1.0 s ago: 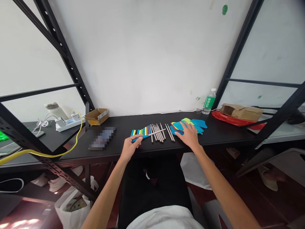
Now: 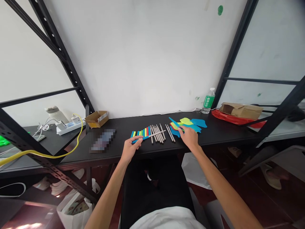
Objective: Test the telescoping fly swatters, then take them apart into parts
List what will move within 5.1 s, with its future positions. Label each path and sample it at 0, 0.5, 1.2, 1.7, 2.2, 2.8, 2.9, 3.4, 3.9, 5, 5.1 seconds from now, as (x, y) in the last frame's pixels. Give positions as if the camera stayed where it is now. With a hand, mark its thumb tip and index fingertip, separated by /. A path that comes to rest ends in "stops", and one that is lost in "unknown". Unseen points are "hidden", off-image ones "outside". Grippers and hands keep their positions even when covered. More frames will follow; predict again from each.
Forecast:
blue fly swatter head: (176, 124) (183, 115) (182, 117) (182, 120) (181, 122) (178, 127) (177, 126) (175, 129) stops
right hand: (179, 128)/(179, 128) (188, 121)/(189, 124) (182, 124)/(184, 126) (179, 124)/(183, 127) (182, 123)/(184, 126) (178, 126)/(183, 127) (178, 126)/(183, 123) (179, 125)/(182, 126) (179, 126)/(181, 127) (178, 127)/(178, 124) (178, 127)/(178, 124)

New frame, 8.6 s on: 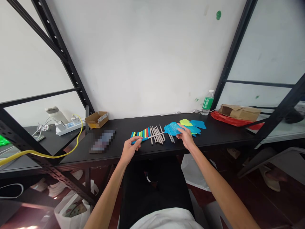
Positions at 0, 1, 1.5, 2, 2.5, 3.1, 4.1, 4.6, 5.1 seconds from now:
telescoping rod with blue handle: (148, 137) (147, 137) (148, 138) (148, 138) (144, 132) (140, 133) (141, 132) stops
blue fly swatter head: (173, 128) (172, 128) (171, 129) (171, 129) (164, 121) (153, 125) (154, 124) (157, 124) (159, 121)
left hand: (142, 140)/(143, 139) (141, 140)/(142, 139) (142, 141)/(143, 140) (142, 141)/(144, 139) (138, 138)/(140, 136) (138, 137)/(139, 134) (136, 135)/(134, 138) (137, 136)/(135, 139) (136, 135)/(134, 141)
right hand: (177, 128)/(176, 124) (177, 128)/(176, 123) (176, 130)/(175, 123) (176, 130)/(175, 123) (178, 128)/(178, 122) (177, 129)/(176, 123) (176, 129)/(174, 125) (174, 131)/(171, 130) (174, 131)/(171, 130)

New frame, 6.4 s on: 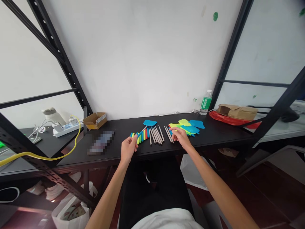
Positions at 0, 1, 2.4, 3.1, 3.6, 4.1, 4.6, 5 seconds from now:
telescoping rod with blue handle: (140, 134) (142, 133) (142, 135) (144, 135) (145, 134) stops
blue fly swatter head: (150, 123) (152, 120) (153, 123) (156, 119) (158, 119) (159, 119) (164, 124) (164, 123)
left hand: (137, 136)/(136, 144) (141, 138)/(137, 144) (141, 138)/(140, 139) (142, 140)/(140, 139) stops

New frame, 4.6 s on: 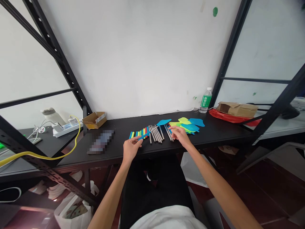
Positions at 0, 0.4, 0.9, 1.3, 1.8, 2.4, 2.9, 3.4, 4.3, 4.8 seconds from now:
blue fly swatter head: (164, 122) (163, 121) (162, 119) (161, 119) (159, 118) (161, 119) (162, 119) (162, 117) (165, 124) (168, 124)

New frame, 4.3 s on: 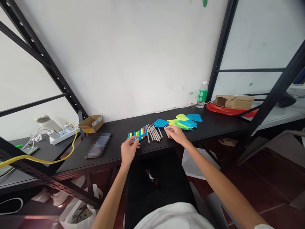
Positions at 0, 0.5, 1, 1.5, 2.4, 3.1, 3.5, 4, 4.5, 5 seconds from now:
blue fly swatter head: (161, 123) (164, 122) (164, 122) (161, 120) (150, 119) stops
silver metal rod: (167, 133) (167, 133) (167, 133) (167, 133) (162, 129) (158, 130) stops
silver metal rod: (169, 133) (169, 133) (169, 133) (169, 133) (164, 128) (160, 129) stops
left hand: (139, 139)/(138, 137) (144, 143)/(145, 139) (145, 144)/(147, 140) (146, 144)/(146, 141) (146, 144)/(145, 144) stops
right hand: (167, 131)/(164, 131) (167, 131)/(164, 131) (167, 132)/(164, 132) (167, 132)/(164, 132) (165, 134)/(163, 132) (165, 136)/(160, 135) stops

